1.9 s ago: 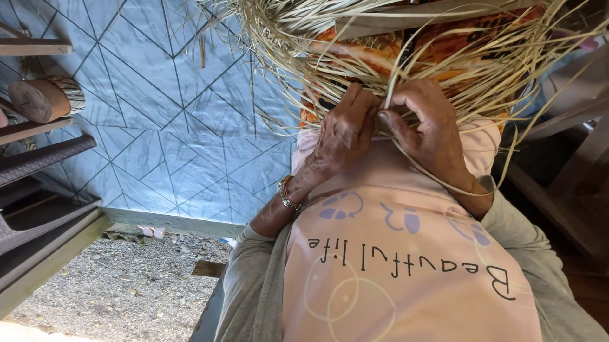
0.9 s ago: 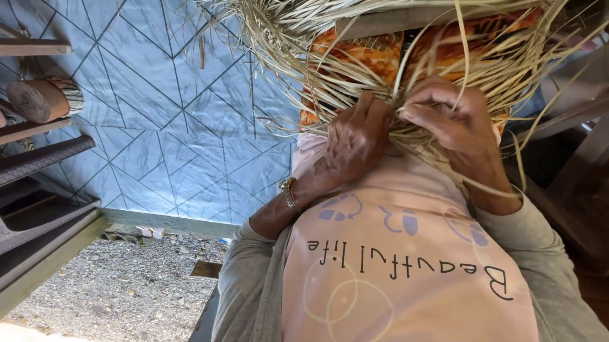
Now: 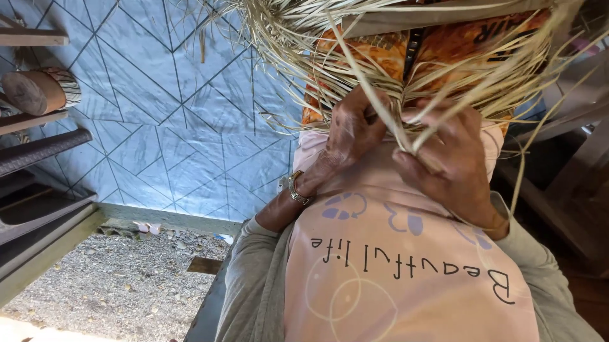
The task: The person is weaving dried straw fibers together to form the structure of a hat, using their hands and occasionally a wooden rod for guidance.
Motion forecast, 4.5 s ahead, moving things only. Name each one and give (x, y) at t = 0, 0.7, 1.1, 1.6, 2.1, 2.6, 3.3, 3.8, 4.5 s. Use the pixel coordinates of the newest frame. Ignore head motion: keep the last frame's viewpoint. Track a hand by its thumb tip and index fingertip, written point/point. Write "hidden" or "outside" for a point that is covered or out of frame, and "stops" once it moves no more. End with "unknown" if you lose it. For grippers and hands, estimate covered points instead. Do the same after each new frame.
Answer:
partly woven straw hat: (396, 108) (394, 110) (398, 111) (403, 109) (399, 108) (385, 88) (355, 78) (353, 76) (372, 84)
left hand: (386, 107)/(389, 110) (384, 102)/(384, 103) (385, 102)/(390, 105) (389, 100)/(391, 103) (385, 99)/(391, 99) (369, 76)/(376, 72) (324, 49)/(331, 52) outside (374, 67)/(361, 35)
right hand: (395, 150)/(401, 144) (401, 121)/(408, 119) (405, 119)/(422, 115) (427, 106)/(427, 104) (406, 131)/(408, 117) (441, 236)/(429, 208) (353, 107)/(353, 88) (353, 103)/(351, 73) (493, 95)/(517, 102)

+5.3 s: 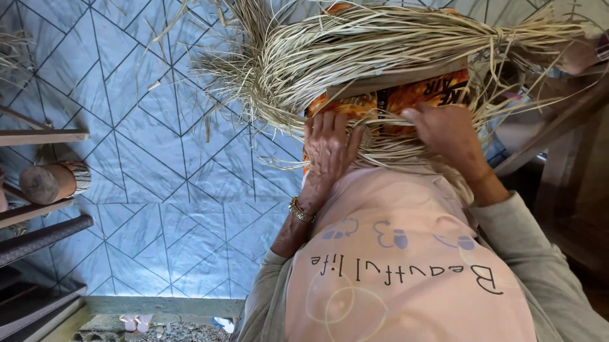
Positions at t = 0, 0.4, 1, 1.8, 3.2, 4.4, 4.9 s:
partly woven straw hat: (367, 139) (358, 139) (358, 139) (389, 146) (363, 137) stops
flat wooden stick: (400, 79) (400, 79) (400, 79) (400, 79) (400, 79) (394, 82) (372, 70)
single straw strand: hidden hidden hidden (486, 85) (409, 89) (309, 64) (359, 29)
left hand: (361, 126)/(345, 120) (314, 120)/(304, 130) (283, 118)/(276, 120) (416, 119)/(406, 132) (378, 83)/(377, 90) (300, 78)/(305, 72) (337, 88)/(344, 89)
right hand: (406, 113)/(420, 115) (457, 118)/(474, 135) (490, 74)/(494, 70) (491, 61)/(482, 62) (470, 54)/(449, 53) (397, 84)/(389, 78) (352, 85)/(354, 82)

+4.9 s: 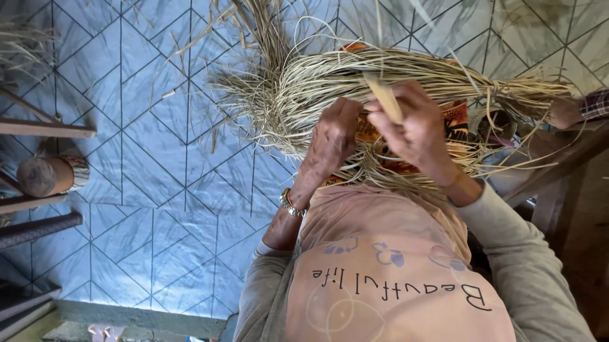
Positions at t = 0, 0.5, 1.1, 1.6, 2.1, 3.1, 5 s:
flat wooden stick: (388, 103) (357, 50) (429, 19) (550, 28) (453, 49) (429, 74) hidden
single straw strand: (379, 66) (398, 44) (297, 136) (294, 122) (414, 81) (381, 78) (278, 62)
left hand: (354, 115)/(360, 117) (357, 129)/(359, 143) (214, 222)/(190, 221) (74, 183)/(88, 196) (382, 88)/(393, 79) (384, 83)/(384, 75) (246, 84)/(258, 88)
right hand: (371, 113)/(372, 111) (351, 86)/(369, 107) (419, 15)/(421, 37) (530, 29)/(536, 50) (435, 47)/(440, 75) (426, 59)/(399, 70) unknown

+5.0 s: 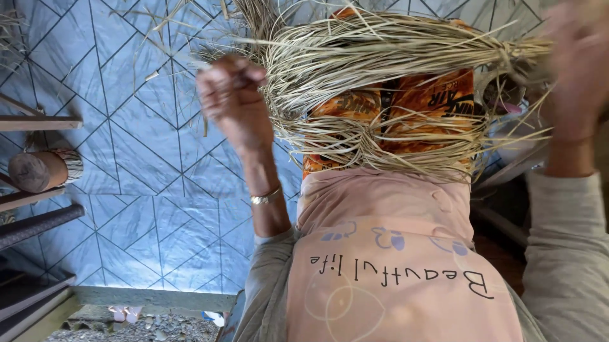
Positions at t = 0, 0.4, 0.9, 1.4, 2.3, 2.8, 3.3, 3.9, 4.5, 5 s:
partly woven straw hat: (367, 141) (367, 141) (367, 141) (367, 141) (367, 141) (367, 141) (367, 141) (386, 138) (376, 136) (372, 138)
flat wooden stick: hidden (400, 94) (406, 94) (414, 93) stops
single straw strand: (249, 46) (267, 57) (378, 101) (435, 54) (420, 101) (451, 94) (447, 88) (442, 75) (450, 93) (447, 99)
left hand: (214, 75)/(229, 78) (284, 65)/(293, 68) (385, 117)/(401, 120) (300, 85)/(313, 92) (398, 128)/(403, 138) (383, 149)/(384, 159) (378, 146)/(383, 149) (372, 120)/(376, 118) (368, 125)/(355, 136) (359, 129)/(354, 136)

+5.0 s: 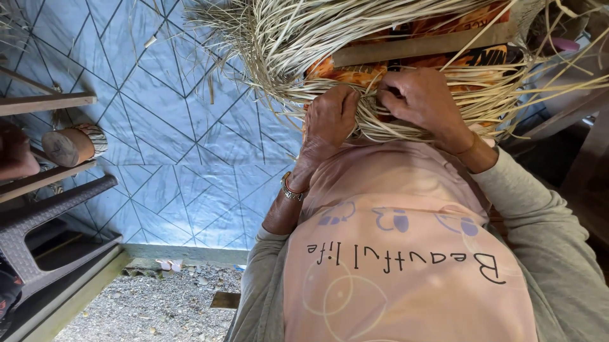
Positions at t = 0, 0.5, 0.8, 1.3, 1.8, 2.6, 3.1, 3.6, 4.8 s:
partly woven straw hat: (367, 106) (368, 106) (370, 114) (367, 121) (367, 127) (374, 128) (375, 128) (370, 125) (378, 121)
single straw strand: (466, 48) (461, 53) (453, 47) (428, 65) (428, 69) (424, 74) (377, 94) (376, 84) (392, 99)
left hand: (355, 93)/(351, 102) (355, 96)/(351, 102) (355, 105)/(351, 116) (361, 116)/(359, 124) (359, 115)/(365, 117) (362, 117)/(366, 122) (359, 123)/(362, 128) (356, 118)/(358, 117) (363, 113)/(362, 114)
right hand: (383, 92)/(384, 96) (380, 94)/(383, 96) (378, 105)/(381, 92) (367, 119)/(358, 107) (366, 134)/(369, 128) (377, 123)/(376, 131) (377, 112)/(372, 108) (364, 109)/(371, 110) (394, 130)/(401, 132)

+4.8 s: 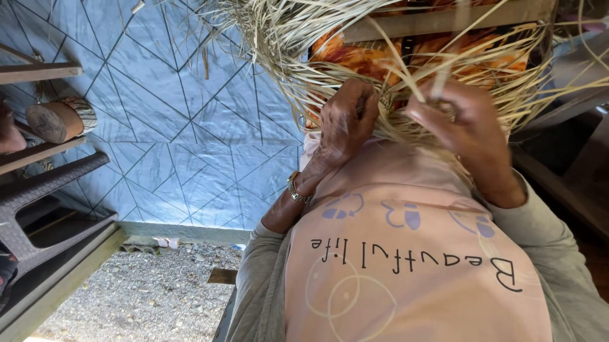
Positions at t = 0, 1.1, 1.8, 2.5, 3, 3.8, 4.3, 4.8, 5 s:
partly woven straw hat: (390, 106) (394, 105) (377, 106) (377, 100) (368, 106) (367, 99) stops
flat wooden stick: (442, 21) (442, 21) (442, 21) (442, 21) (442, 21) (442, 21) (433, 18) (451, 25) (452, 31)
single straw strand: (411, 84) (432, 64) (375, 102) hidden hidden hidden hidden hidden hidden
left hand: (375, 98)/(374, 99) (381, 104)/(383, 107) (375, 101)/(377, 104) (362, 94)/(363, 98) (232, 12)/(244, 20) (219, 54)/(220, 58) outside outside outside
right hand: (411, 119)/(418, 121) (403, 95)/(401, 102) (381, 126)/(391, 113) (389, 130)/(372, 109) (401, 129)/(371, 111) (550, 74)/(559, 84) (427, 28)/(424, 10) (445, 30)/(442, 23) (453, 29)/(447, 23)

